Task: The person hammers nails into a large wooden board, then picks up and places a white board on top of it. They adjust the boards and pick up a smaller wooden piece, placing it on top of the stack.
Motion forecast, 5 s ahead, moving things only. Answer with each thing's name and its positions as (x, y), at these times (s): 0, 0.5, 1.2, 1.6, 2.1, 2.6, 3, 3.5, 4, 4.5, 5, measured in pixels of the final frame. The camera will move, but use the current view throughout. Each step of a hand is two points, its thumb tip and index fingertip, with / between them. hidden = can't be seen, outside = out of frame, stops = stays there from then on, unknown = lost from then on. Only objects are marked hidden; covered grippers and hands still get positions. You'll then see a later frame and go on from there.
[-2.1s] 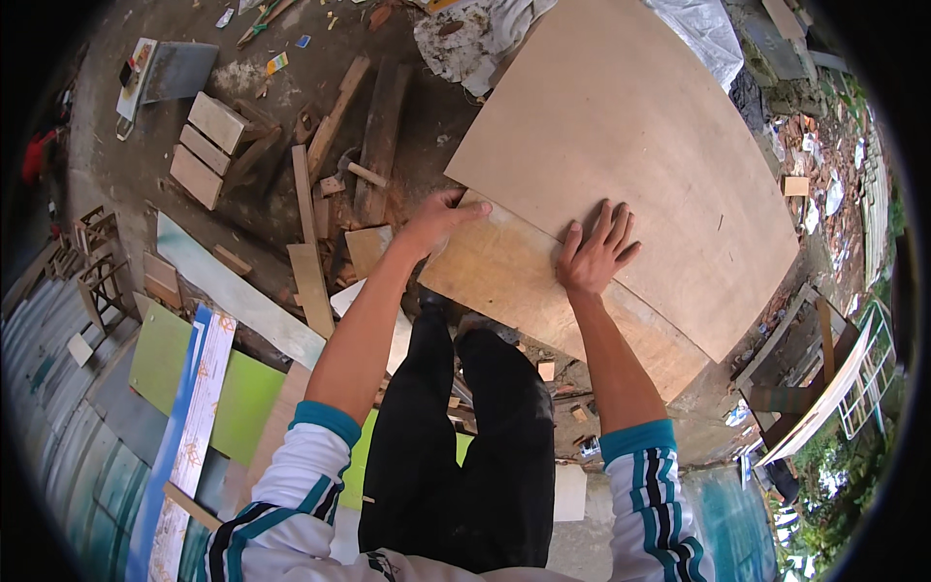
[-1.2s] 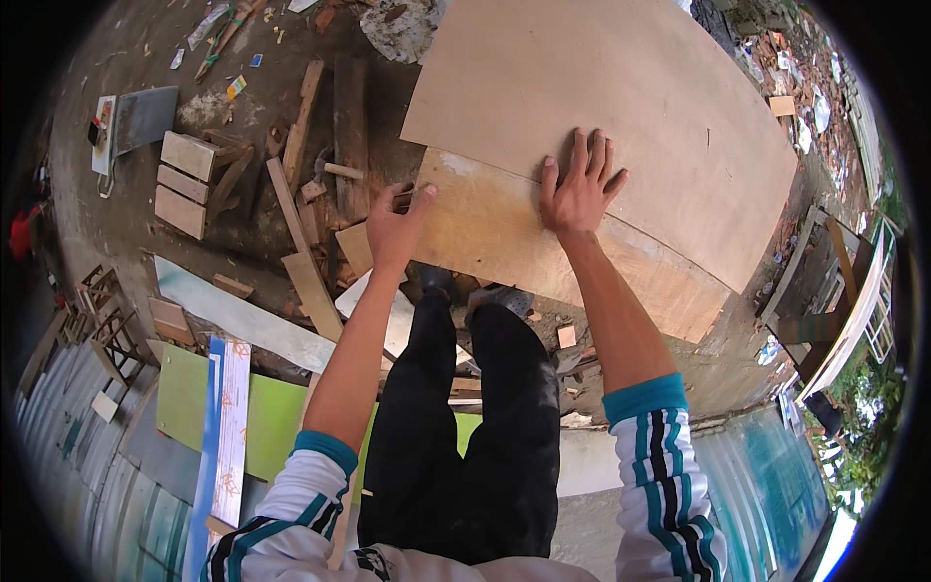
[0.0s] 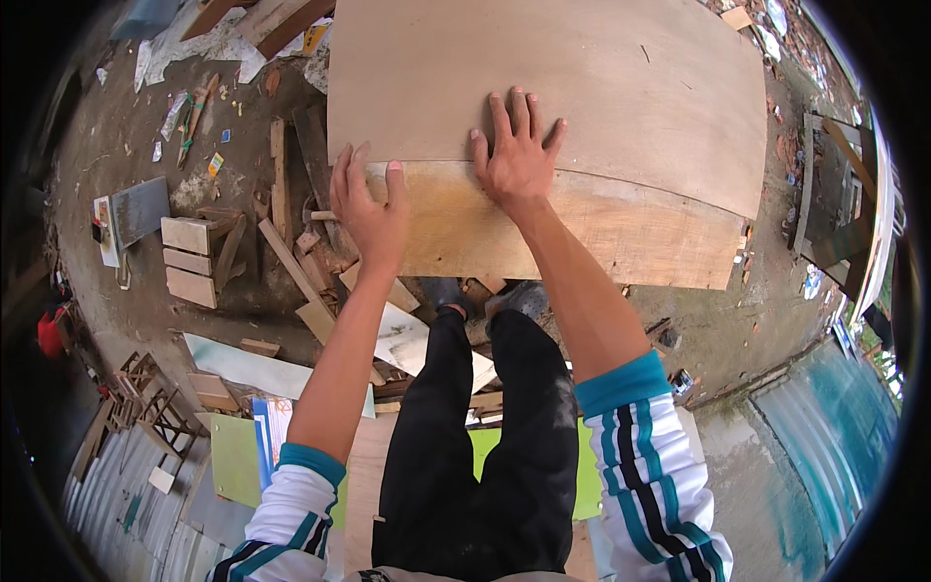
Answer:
narrow yellowish plywood plank: (553, 228) (553, 228) (544, 242) (556, 245) (555, 241) (551, 237) (527, 209) (538, 183) (523, 177) (492, 184) (469, 186)
left hand: (392, 166)/(362, 148) (455, 118)/(422, 89) (439, 122)/(407, 93) (432, 124)/(399, 96) (446, 124)/(426, 88) (463, 134)/(431, 90) (482, 178)/(497, 129) (497, 160)/(512, 120) (504, 154)/(521, 118) (438, 189)/(478, 189) (442, 196)/(481, 189)
right hand: (481, 132)/(498, 95) (480, 139)/(494, 105) (616, 200)/(682, 201) (615, 200)/(682, 198) (645, 228)/(687, 265) (646, 244)/(646, 282) (645, 235)/(649, 283) (469, 207)/(520, 264) (431, 209)/(484, 264) (432, 212)/(482, 260) (414, 215)/(429, 230)

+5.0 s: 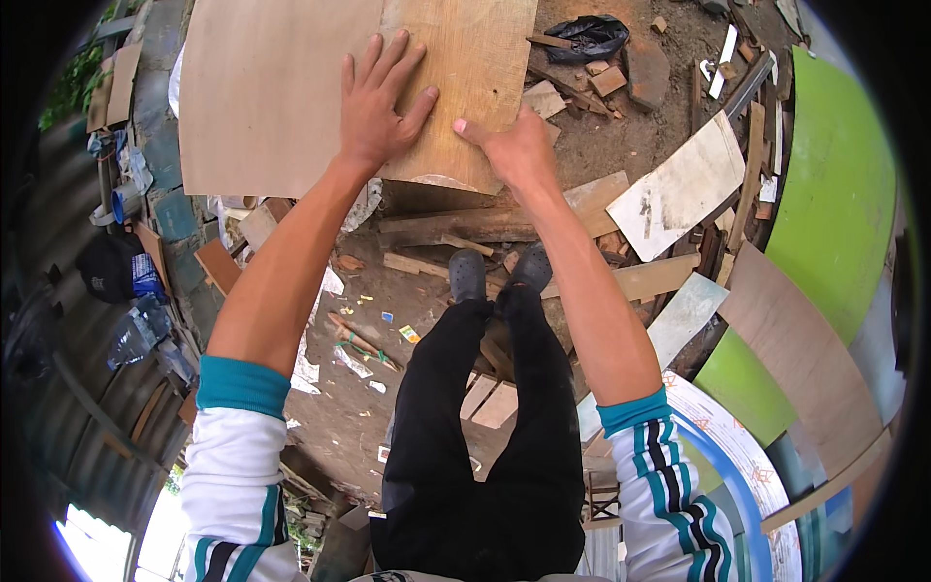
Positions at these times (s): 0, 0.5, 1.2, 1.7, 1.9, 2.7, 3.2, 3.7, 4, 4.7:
narrow yellowish plywood plank: (463, 73) (466, 34) (466, 22) (452, 25) (453, 18) (423, 26) (430, 28) (419, 24) (437, 15) (466, 54)
large plywood sheet: (269, 87) (269, 87) (269, 87) (269, 87) (269, 87) outside outside (297, 2) (263, 72) (263, 66)
left hand: (433, 91)/(423, 48) (428, 91)/(419, 48) (434, 70)/(411, 56) (465, 164)/(402, 94) (461, 171)/(405, 100) (191, 91)/(187, 100) (189, 75)/(191, 84) (212, 76)/(194, 69) (397, 134)/(373, 87) (384, 130)/(371, 97)
right hand: (456, 125)/(490, 115) (459, 122)/(482, 101) (481, 94)/(494, 64) (505, 94)/(494, 69) (499, 98)/(507, 60) (379, 145)/(395, 83) (390, 154)/(404, 86) (418, 150)/(387, 88) (411, 118)/(391, 83) (570, 61)/(569, 42)

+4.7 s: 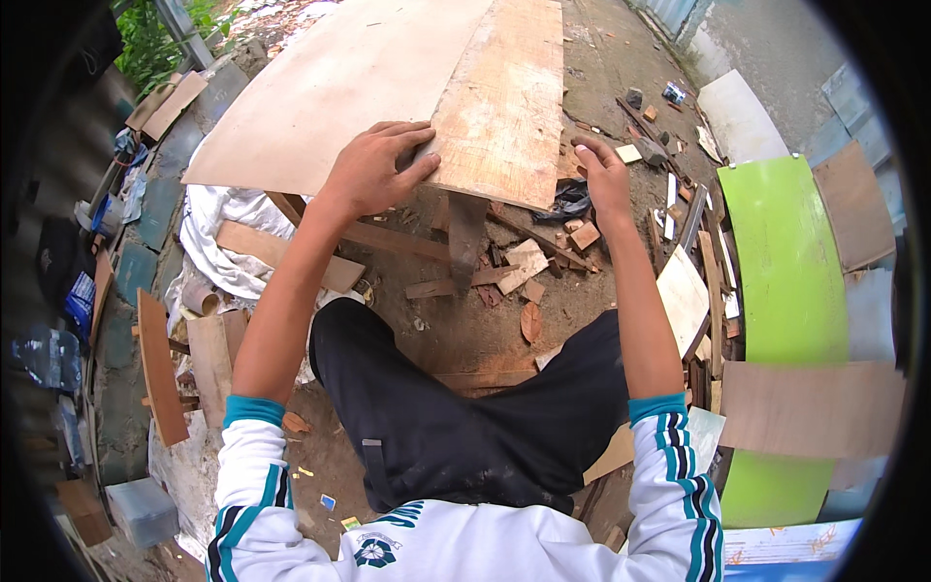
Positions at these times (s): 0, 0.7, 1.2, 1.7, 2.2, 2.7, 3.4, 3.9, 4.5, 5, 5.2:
black plastic bag: (567, 199) (567, 199) (568, 194) (590, 197) (590, 204) (602, 214) (604, 226) (620, 208) outside (415, 32) (415, 32)
left hand: (431, 154)/(423, 131) (472, 104)/(429, 100) (474, 106)/(435, 100) (475, 106)/(435, 99) (475, 103)/(437, 97) (482, 107)/(440, 100) (480, 107)/(437, 100) (480, 108)/(442, 101) (489, 111)/(448, 99) (483, 107)/(445, 99) (479, 109)/(442, 101)
right hand: (579, 148)/(575, 139) (567, 221)/(575, 213) (569, 211)/(569, 215) (601, 204)/(590, 200) (604, 206)/(619, 196) (563, 226)/(564, 209) (571, 209)/(569, 204) (612, 169)/(610, 161) outside (547, 32)/(543, 17) (581, 143)/(578, 140)

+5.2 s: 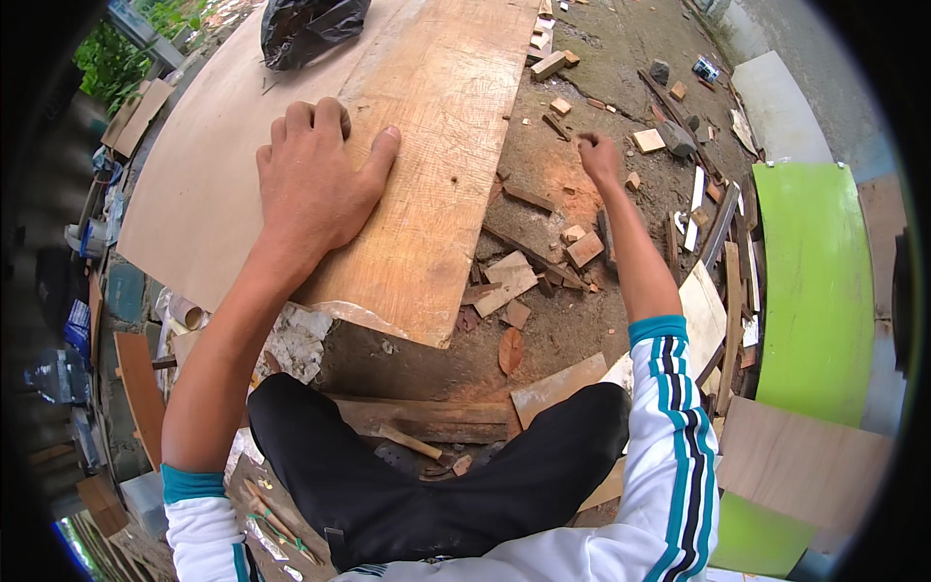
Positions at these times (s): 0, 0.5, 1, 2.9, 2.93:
left hand: (390, 135)/(341, 129) (368, 135)/(321, 133) (370, 135)/(322, 135) (383, 146)/(332, 142) (384, 143)/(332, 139)
right hand: (590, 137)/(586, 131) (564, 215)/(562, 211) stops

